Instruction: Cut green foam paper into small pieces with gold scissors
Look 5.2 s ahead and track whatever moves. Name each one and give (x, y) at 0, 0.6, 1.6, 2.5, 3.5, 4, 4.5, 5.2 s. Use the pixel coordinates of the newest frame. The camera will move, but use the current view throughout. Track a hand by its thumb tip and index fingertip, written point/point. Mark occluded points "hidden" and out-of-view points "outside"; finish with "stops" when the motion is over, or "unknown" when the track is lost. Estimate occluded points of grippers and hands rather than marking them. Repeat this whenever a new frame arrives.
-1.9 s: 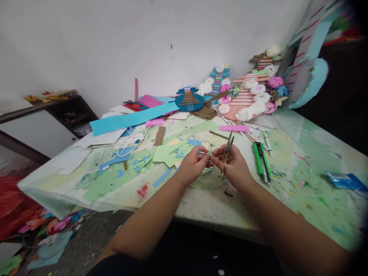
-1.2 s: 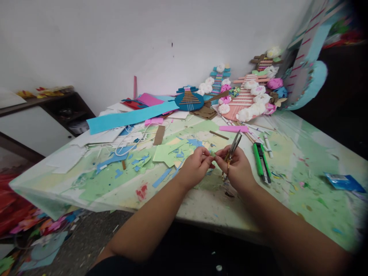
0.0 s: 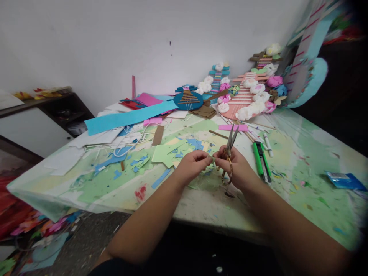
gold scissors: (228, 153) (215, 159) (214, 160) (214, 161) (215, 159) (230, 154) (229, 153) (229, 151)
small green foam piece: (212, 159) (198, 147) (203, 152) (201, 150) (199, 148) (205, 154) (208, 160) (204, 155)
left hand: (212, 159)/(212, 162) (198, 146)/(195, 146) (206, 151)/(203, 152) (203, 152)/(205, 152) (200, 150)/(200, 149) (207, 157)/(205, 152) (209, 157)/(209, 150) (208, 186)/(210, 181)
right hand: (215, 159)/(220, 154) (206, 167)/(214, 159) (205, 168)/(214, 165) (206, 165)/(216, 165) (208, 164)/(218, 163) (218, 152)/(222, 156) (218, 153)/(220, 157) (219, 150)/(224, 156)

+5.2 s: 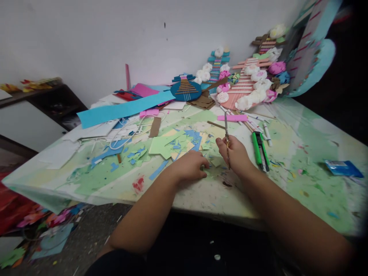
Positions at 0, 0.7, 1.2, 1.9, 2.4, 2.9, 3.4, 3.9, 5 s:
gold scissors: (227, 140) (213, 151) (212, 150) (212, 150) (208, 150) (209, 150) (209, 150) (210, 150) (206, 151)
small green foam piece: (202, 145) (198, 140) (194, 136) (197, 139) (196, 141) (197, 140) (199, 140) (200, 141) (194, 141)
left hand: (206, 176)/(208, 171) (199, 138)/(197, 138) (195, 136)/(196, 133) (196, 137)/(193, 138) (200, 140)/(195, 141) (201, 141)/(196, 142) (203, 141)/(200, 142) (203, 142)/(198, 144) (199, 143)/(196, 144)
right hand: (218, 139)/(222, 146) (203, 155)/(213, 155) (203, 155)/(214, 156) (203, 157)/(212, 156) (200, 159)/(211, 156) stops

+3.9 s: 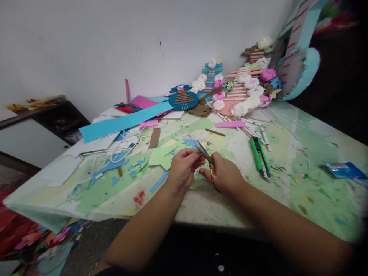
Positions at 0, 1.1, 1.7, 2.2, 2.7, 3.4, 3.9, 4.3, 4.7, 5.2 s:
gold scissors: (209, 159) (206, 160) (205, 164) (205, 164) (214, 155) (222, 149) (232, 150) (249, 141) (251, 140) (225, 151)
small green foam piece: (198, 152) (192, 151) (188, 154) (188, 154) (181, 148) (127, 165) hidden hidden hidden hidden
small green foam piece: hidden hidden hidden hidden hidden hidden hidden hidden (221, 173) (209, 156)
left hand: (200, 152)/(196, 155) (197, 153)/(195, 155) (191, 158)/(192, 158) (189, 157)/(191, 157) (178, 152)/(180, 150) (127, 165)/(128, 165) (149, 163)/(151, 168) (203, 168)/(198, 164) (219, 170)/(216, 169) (211, 154)/(209, 155)
right hand: (200, 169)/(210, 163) (200, 169)/(210, 166) (199, 171)/(208, 168) (199, 171)/(210, 168) (204, 163)/(214, 163) (211, 154)/(217, 153) (220, 149)/(225, 147) (240, 138)/(239, 139) (241, 135)/(240, 138) (213, 159)/(216, 153)

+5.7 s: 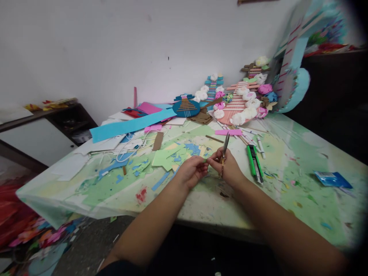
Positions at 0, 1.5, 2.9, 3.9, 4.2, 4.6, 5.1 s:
left hand: (206, 160)/(203, 160) (204, 159)/(202, 159) (206, 159)/(204, 160) (209, 160)/(206, 160) (208, 160)/(207, 158) (208, 160)/(203, 156) (209, 161)/(207, 168)

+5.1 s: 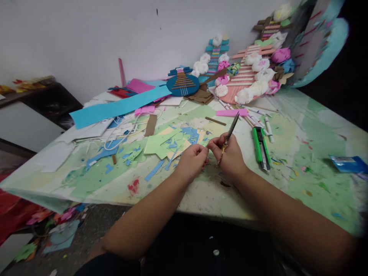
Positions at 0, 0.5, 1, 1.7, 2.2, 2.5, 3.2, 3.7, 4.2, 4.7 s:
gold scissors: (227, 139) (225, 140) (230, 138) (230, 136) (227, 137) (226, 139) (227, 139) (231, 136) (231, 135) (236, 133)
small green foam piece: (207, 148) (207, 149) (209, 147) (209, 146) (208, 148) (206, 149) (206, 147) (207, 146) (206, 143) (193, 141)
left hand: (209, 149)/(207, 157) (206, 149)/(203, 157) (209, 147)/(207, 154) (206, 143)/(205, 145) (209, 149)/(208, 148) (207, 151)/(204, 147) (204, 146)/(204, 150) (206, 148)/(204, 145) (205, 146)/(204, 147) (193, 140)/(193, 146)
right hand: (211, 145)/(221, 143) (208, 146)/(218, 142) (212, 142)/(222, 140) (214, 141)/(223, 139) (212, 142)/(221, 140) (210, 143)/(218, 142) (210, 146)/(220, 142) (213, 142)/(223, 140) (213, 142)/(224, 138) (220, 136)/(230, 135)

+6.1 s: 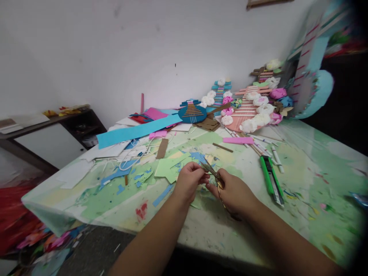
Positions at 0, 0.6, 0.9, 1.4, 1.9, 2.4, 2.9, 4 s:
small green foam piece: (205, 170) (207, 171) (206, 169) (205, 168) (203, 166) (202, 168) (199, 165) (204, 167)
left hand: (206, 170)/(201, 170) (211, 170)/(212, 172) (211, 168)/(210, 169) (208, 168)/(206, 167) (206, 167)/(208, 171) (204, 170)/(205, 177) (200, 169)/(203, 169) (205, 170)/(206, 171)

